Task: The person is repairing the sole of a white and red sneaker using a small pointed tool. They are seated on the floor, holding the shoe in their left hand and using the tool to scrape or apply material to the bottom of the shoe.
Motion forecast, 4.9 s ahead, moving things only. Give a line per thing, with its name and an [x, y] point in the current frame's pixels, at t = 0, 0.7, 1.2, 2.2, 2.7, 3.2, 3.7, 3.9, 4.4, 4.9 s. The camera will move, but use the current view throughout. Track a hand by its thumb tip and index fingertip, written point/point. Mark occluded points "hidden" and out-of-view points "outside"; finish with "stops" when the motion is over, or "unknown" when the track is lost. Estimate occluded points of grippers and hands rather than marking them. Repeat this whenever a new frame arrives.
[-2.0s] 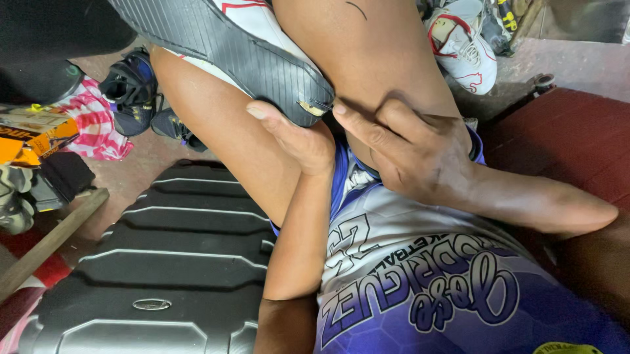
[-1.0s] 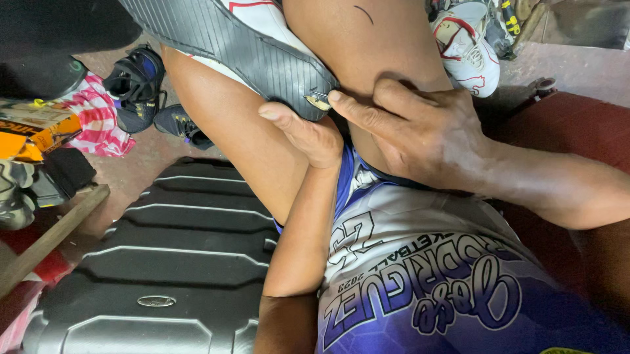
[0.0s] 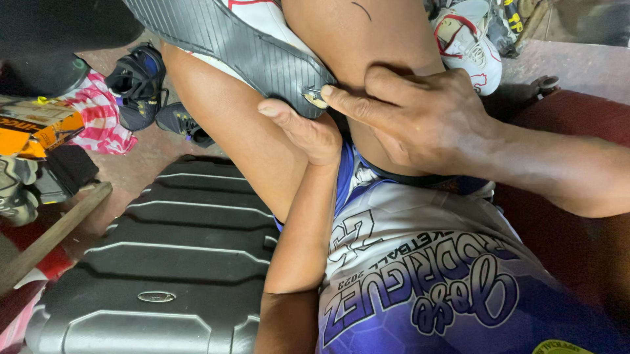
white and red sneaker: [236, 41] [239, 42] [236, 44] [254, 45] [244, 33] [295, 98] [363, 101] [363, 122] [324, 106] [321, 90]
wooden-handled awl: [319, 91] [325, 95] [315, 94] [344, 102] [417, 22] outside outside [336, 22] outside [341, 90]
left hand: [265, 109]/[281, 62] [262, 109]/[280, 65] [263, 111]/[286, 65] [213, 85]/[230, 26] [274, 98]/[318, 33] [354, 123]/[366, 66] [414, 255]/[400, 231] [251, 102]/[266, 72] [259, 67]/[283, 50] [258, 52]/[285, 44]
right hand: [369, 115]/[325, 93] [375, 122]/[335, 98] [364, 115]/[321, 97] [381, 120]/[359, 91] [403, 43]/[396, 42] [383, 29]/[390, 7] [374, 43]/outside [338, 88]/[325, 51] [327, 12]/[317, 28] [369, 118]/[349, 91]

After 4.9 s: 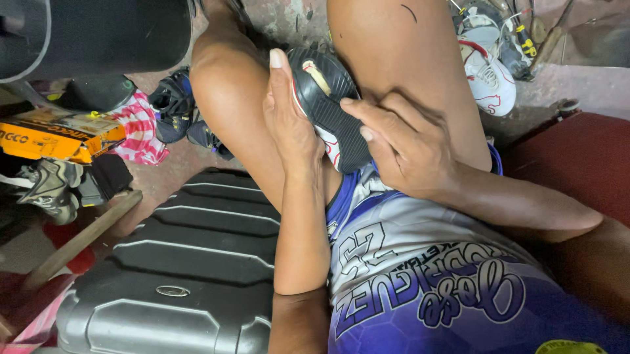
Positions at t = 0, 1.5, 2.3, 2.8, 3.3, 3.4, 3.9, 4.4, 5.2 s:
white and red sneaker: [327, 103] [309, 93] [318, 91] [311, 94] [312, 93] [313, 91] [310, 87] [304, 88] [310, 92]
wooden-handled awl: [341, 102] [332, 101] [337, 94] [326, 93] [336, 95] [334, 98] [328, 96] [319, 90] [332, 100]
left hand: [272, 70]/[295, 64] [267, 84]/[299, 70] [275, 83]/[297, 66] [276, 82]/[297, 63] [267, 81]/[288, 62] stops
right hand: [366, 126]/[347, 102] [365, 132]/[343, 101] [374, 135]/[349, 97] [361, 126]/[333, 92] [375, 126]/[350, 94] [372, 129]/[350, 95] [362, 131]/[341, 96] [353, 123]/[331, 91] [369, 134]/[345, 98]

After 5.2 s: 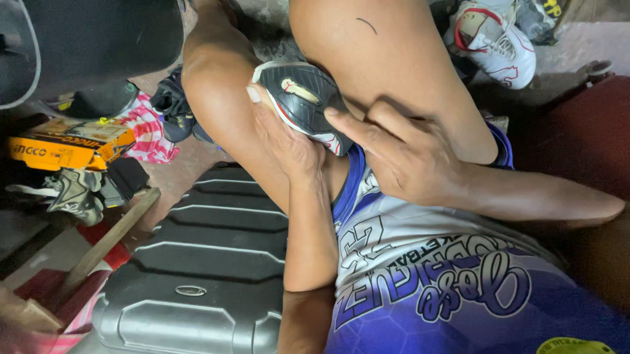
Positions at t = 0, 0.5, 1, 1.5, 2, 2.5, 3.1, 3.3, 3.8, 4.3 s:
wooden-handled awl: [322, 111] [309, 104] [301, 101] [314, 109] [328, 116] [321, 111] [326, 115] [325, 118] [331, 130] [330, 127]
left hand: [247, 102]/[270, 68] [243, 104]/[264, 71] [243, 106]/[265, 72] [257, 110]/[282, 77] [249, 107]/[268, 72] [252, 110]/[267, 71] [255, 112]/[271, 73] [255, 112]/[270, 72] [254, 115]/[268, 74] [251, 119]/[275, 81]
right hand: [366, 143]/[334, 110] [352, 138]/[322, 107] [347, 137]/[312, 104] [336, 131]/[305, 98] [369, 138]/[341, 115] [364, 139]/[334, 112] [369, 141]/[339, 116] [369, 144]/[339, 118] [373, 144]/[345, 125] [372, 144]/[344, 124]

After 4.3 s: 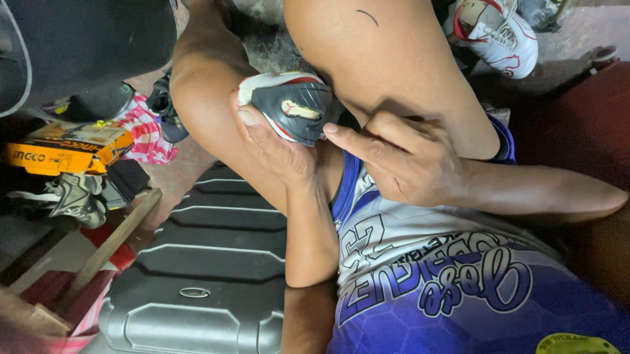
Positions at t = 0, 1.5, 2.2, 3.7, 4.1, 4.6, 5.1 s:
wooden-handled awl: [322, 131] [325, 118] [315, 115] [298, 116] [379, 101] [399, 113] hidden
left hand: [242, 125]/[266, 85] [258, 111]/[276, 79] [263, 114]/[281, 79] [266, 110]/[282, 73] [245, 123]/[277, 82] [244, 118]/[275, 93] [233, 118]/[249, 100]
right hand: [366, 146]/[335, 128] [377, 147]/[338, 120] [372, 151]/[326, 114] [354, 142]/[304, 116] [373, 98]/[341, 72] [389, 111]/[367, 85] outside

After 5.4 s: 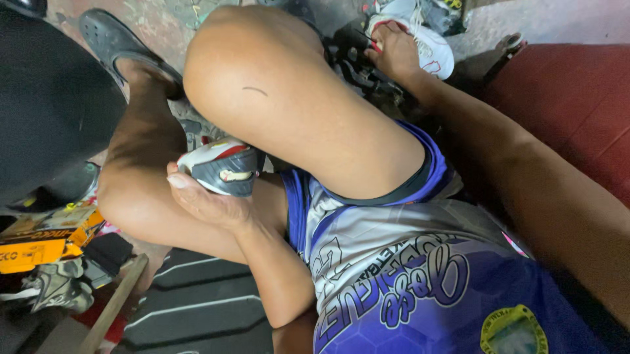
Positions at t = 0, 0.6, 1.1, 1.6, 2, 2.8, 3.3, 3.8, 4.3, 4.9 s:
white and red sneaker: [222, 167] [222, 177] [224, 179] [230, 178] [231, 179] [234, 175] [230, 180] [229, 182] [222, 188] [224, 181]
white and red sneaker: [417, 47] [417, 32] [414, 2] [430, 24] [460, 40] [470, 45] hidden [339, 71] [317, 124] [317, 124]
wooden-handled awl: hidden hidden outside outside outside outside outside [402, 5] [355, 75] [271, 198]
left hand: [172, 181]/[191, 159] [173, 193]/[203, 170] [178, 190]/[200, 172] [185, 190]/[211, 175] [188, 191]/[211, 174] [191, 188]/[211, 168] [186, 192]/[205, 171] [171, 199]/[201, 168] [167, 206]/[204, 177] [166, 205]/[205, 165]
right hand: [368, 50]/[376, 36] [424, 24]/[421, 13] outside outside [434, 23]/[422, 23] [419, 20]/[403, 17] outside [406, 15]/[398, 12] [381, 31]/[369, 31] [291, 191]/[256, 193]

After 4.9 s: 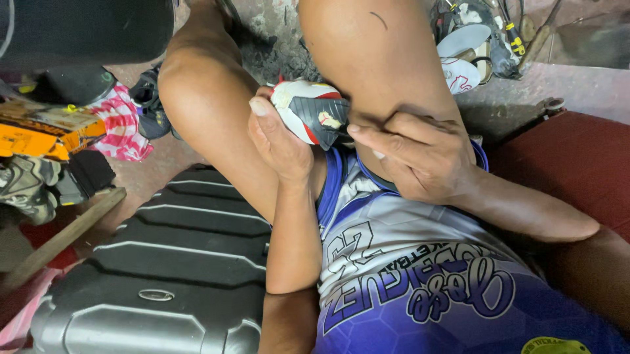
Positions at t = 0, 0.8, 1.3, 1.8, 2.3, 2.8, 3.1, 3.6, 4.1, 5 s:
white and red sneaker: [310, 112] [309, 108] [314, 109] [314, 107] [314, 106] [311, 107] [314, 106] [326, 101] [319, 98] [296, 127]
wooden-handled awl: [364, 141] [387, 146] [365, 143] [353, 127] [350, 130] [343, 128] [342, 125] [353, 117] [339, 112] [376, 167]
left hand: [251, 106]/[294, 90] [264, 127]/[292, 87] [306, 112]/[304, 89] [277, 114]/[299, 86] [256, 110]/[298, 89] [251, 100]/[290, 88] [257, 99]/[296, 84] [270, 98]/[305, 81] [276, 91]/[310, 76] [197, 117]/[237, 85]
right hand: [382, 143]/[356, 127] [370, 147]/[361, 128] [374, 154]/[355, 133] [384, 142]/[361, 122] [376, 148]/[358, 129] [374, 154]/[355, 131] [378, 155]/[354, 130] [384, 153]/[363, 120] [372, 149]/[344, 116] [358, 156]/[331, 133]

